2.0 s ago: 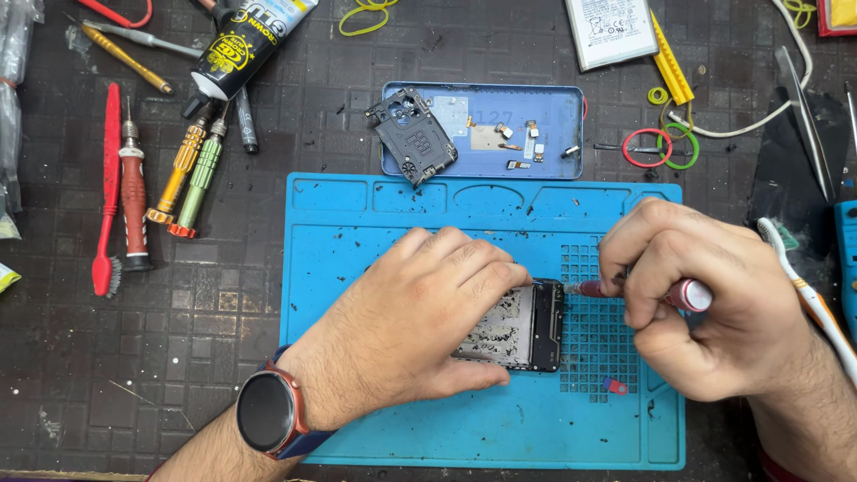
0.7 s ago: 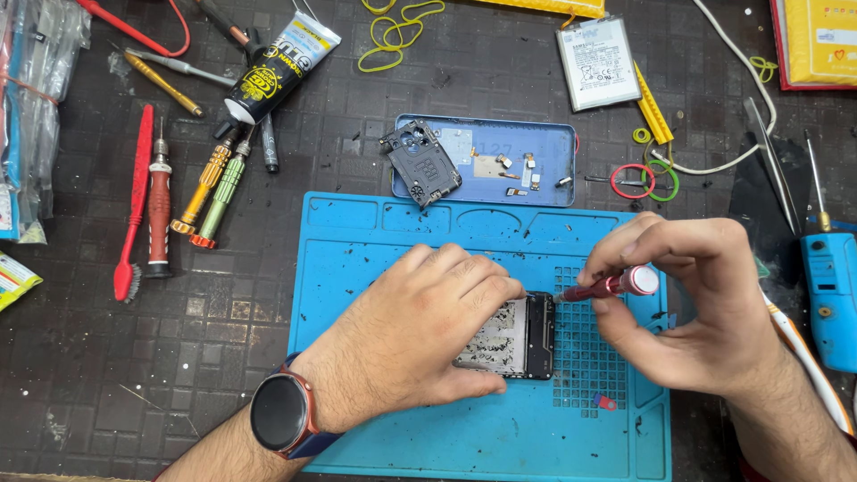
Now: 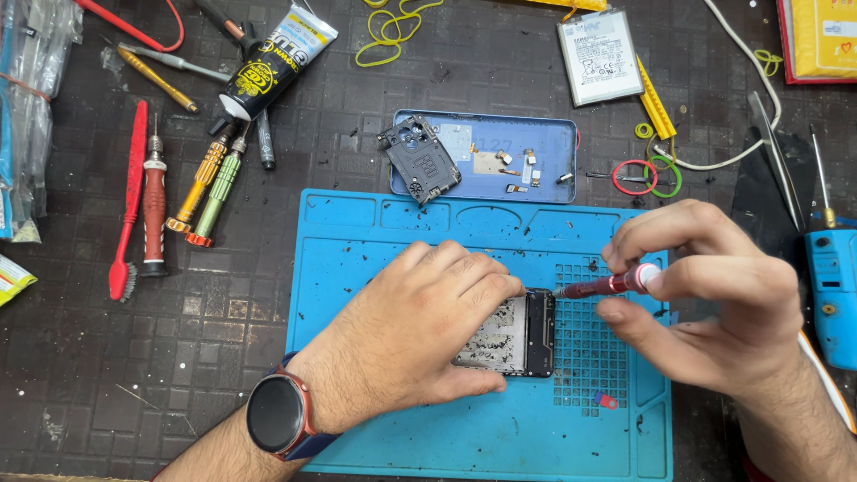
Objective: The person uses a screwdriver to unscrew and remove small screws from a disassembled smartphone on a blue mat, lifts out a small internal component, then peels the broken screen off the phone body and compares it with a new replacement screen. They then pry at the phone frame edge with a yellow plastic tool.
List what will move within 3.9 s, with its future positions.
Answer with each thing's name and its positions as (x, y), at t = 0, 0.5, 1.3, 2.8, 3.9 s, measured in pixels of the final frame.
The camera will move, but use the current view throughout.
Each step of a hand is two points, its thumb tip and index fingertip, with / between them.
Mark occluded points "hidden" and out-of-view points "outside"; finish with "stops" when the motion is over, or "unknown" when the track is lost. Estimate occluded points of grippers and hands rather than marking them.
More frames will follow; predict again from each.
dark red precision screwdriver with silver cap: (605, 285) (601, 285) (598, 288) (569, 320) (571, 323)
disassembled smartphone body: (474, 331) (473, 329) (473, 326) (453, 347) (447, 357)
right hand: (601, 304)/(655, 276) (602, 298)/(651, 267) (609, 300)/(649, 268) (575, 329)/(604, 316) (575, 332)/(614, 316)

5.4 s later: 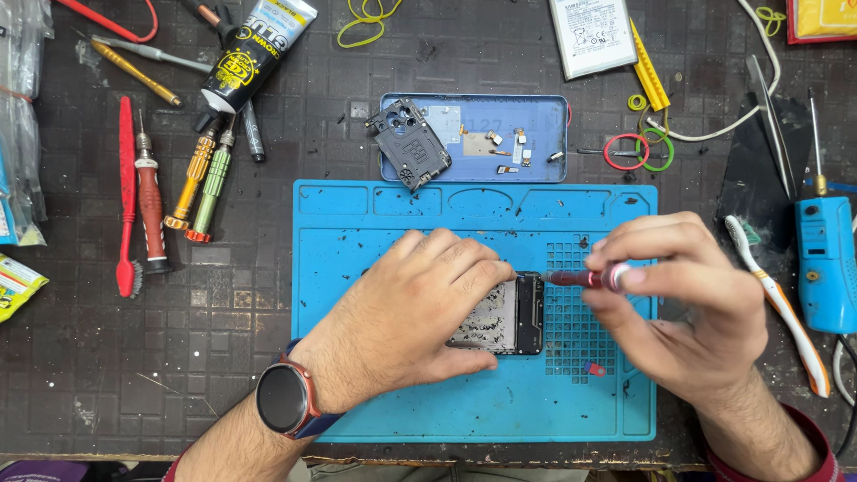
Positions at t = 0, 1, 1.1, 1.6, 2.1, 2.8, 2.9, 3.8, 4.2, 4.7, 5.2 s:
dark red precision screwdriver with silver cap: (585, 278) (593, 277) (593, 273) (593, 280) (596, 275) (599, 295) (599, 303) (594, 294) (591, 306) (576, 326) (561, 347)
left hand: (485, 370)/(504, 274) (487, 373)/(506, 278) (487, 372)/(506, 277) (489, 374)/(508, 277) (489, 373)/(508, 277) (506, 344)/(505, 274) (505, 328)/(503, 281) (436, 218)/(434, 202) (433, 210)/(435, 192) (476, 257)/(474, 245) (481, 268)/(479, 254)
right hand: (584, 284)/(632, 263) (591, 283)/(648, 259) (599, 280)/(656, 256) (590, 291)/(651, 261) (604, 280)/(663, 254) (615, 298)/(703, 272) (616, 305)/(705, 281) (609, 301)/(694, 280) (602, 312)/(678, 287) (583, 334)/(618, 311) (565, 362)/(593, 350)

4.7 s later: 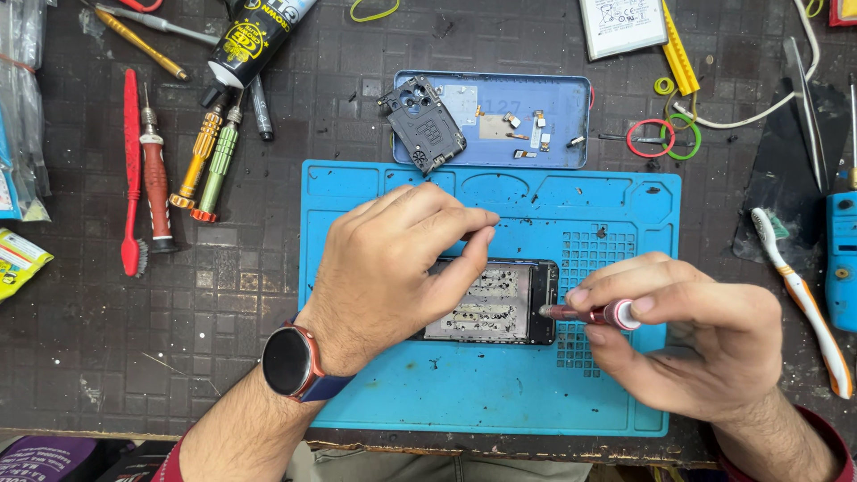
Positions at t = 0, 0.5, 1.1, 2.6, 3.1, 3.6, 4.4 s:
dark red precision screwdriver with silver cap: (589, 315) (573, 336) (572, 338) (583, 321) (585, 309) (582, 320) (610, 293)
left hand: (485, 239)/(484, 227) (490, 251)/(489, 236) (497, 363)/(520, 260) (497, 348)/(514, 251) (496, 349)/(514, 249) (496, 350)/(514, 251) (505, 348)/(524, 262)
right hand: (596, 323)/(636, 299) (576, 351)/(608, 340) (568, 352)/(601, 347) (584, 328)/(621, 327) (590, 314)/(625, 311) (579, 330)/(621, 319) (616, 299)/(689, 264)

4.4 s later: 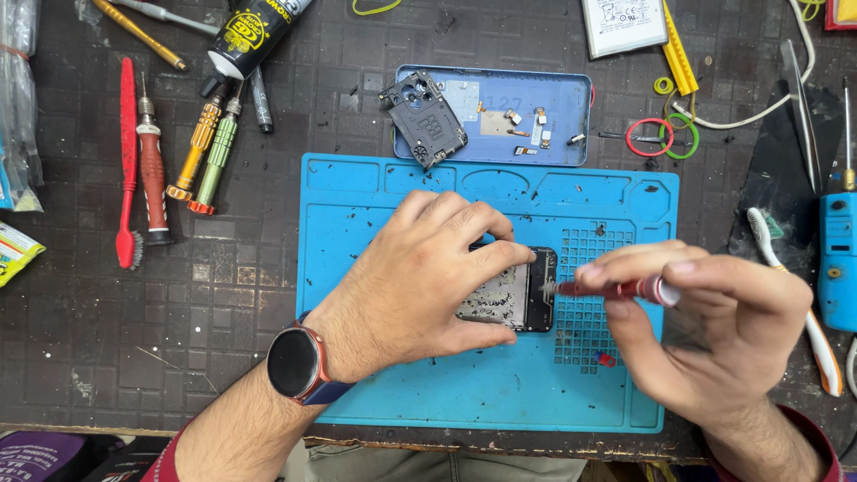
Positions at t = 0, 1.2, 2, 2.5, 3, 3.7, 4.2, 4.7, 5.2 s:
right hand: (615, 296)/(689, 261) (601, 307)/(641, 282) (612, 293)/(650, 284) (586, 303)/(642, 279) (609, 294)/(657, 277) (602, 299)/(653, 280) (606, 292)/(663, 272) (619, 281)/(693, 253) (615, 303)/(687, 269)

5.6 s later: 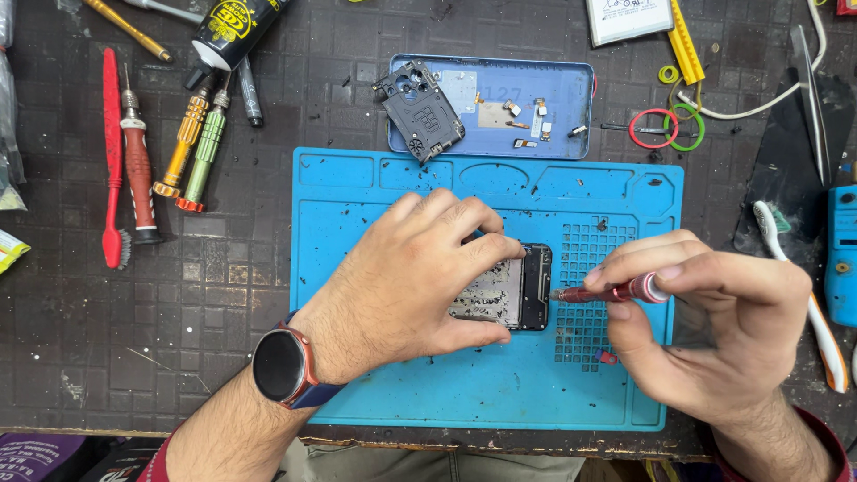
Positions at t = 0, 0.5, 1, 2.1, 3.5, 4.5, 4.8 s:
dark red precision screwdriver with silver cap: (607, 292) (599, 307) (597, 316) (604, 304) stops
right hand: (613, 300)/(685, 270) (603, 331)/(636, 308) (590, 341)/(633, 312) (601, 318)/(649, 304) (609, 312)/(647, 299) (611, 305)/(660, 282) (607, 310)/(651, 288)

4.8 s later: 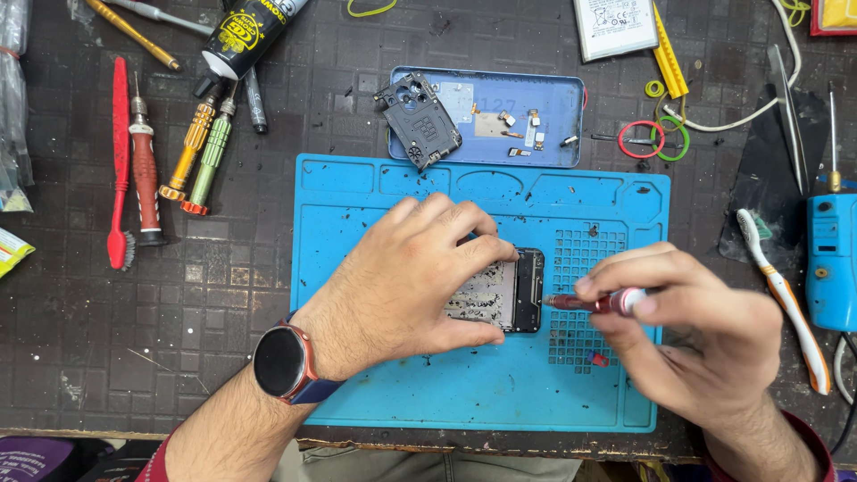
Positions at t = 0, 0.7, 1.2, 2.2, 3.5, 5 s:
dark red precision screwdriver with silver cap: (593, 303) (603, 304) (614, 316) (621, 309) (556, 368) (559, 357)
left hand: (492, 343)/(504, 258) (493, 340)/(505, 258) (501, 303)/(501, 287) (439, 200)/(432, 185) (488, 355)/(504, 253) (485, 354)/(504, 252)
right hand: (598, 312)/(639, 291) (616, 309)/(673, 284) (635, 311)/(666, 300) (635, 309)/(722, 296) (552, 393)/(584, 389) (556, 362)/(583, 367)

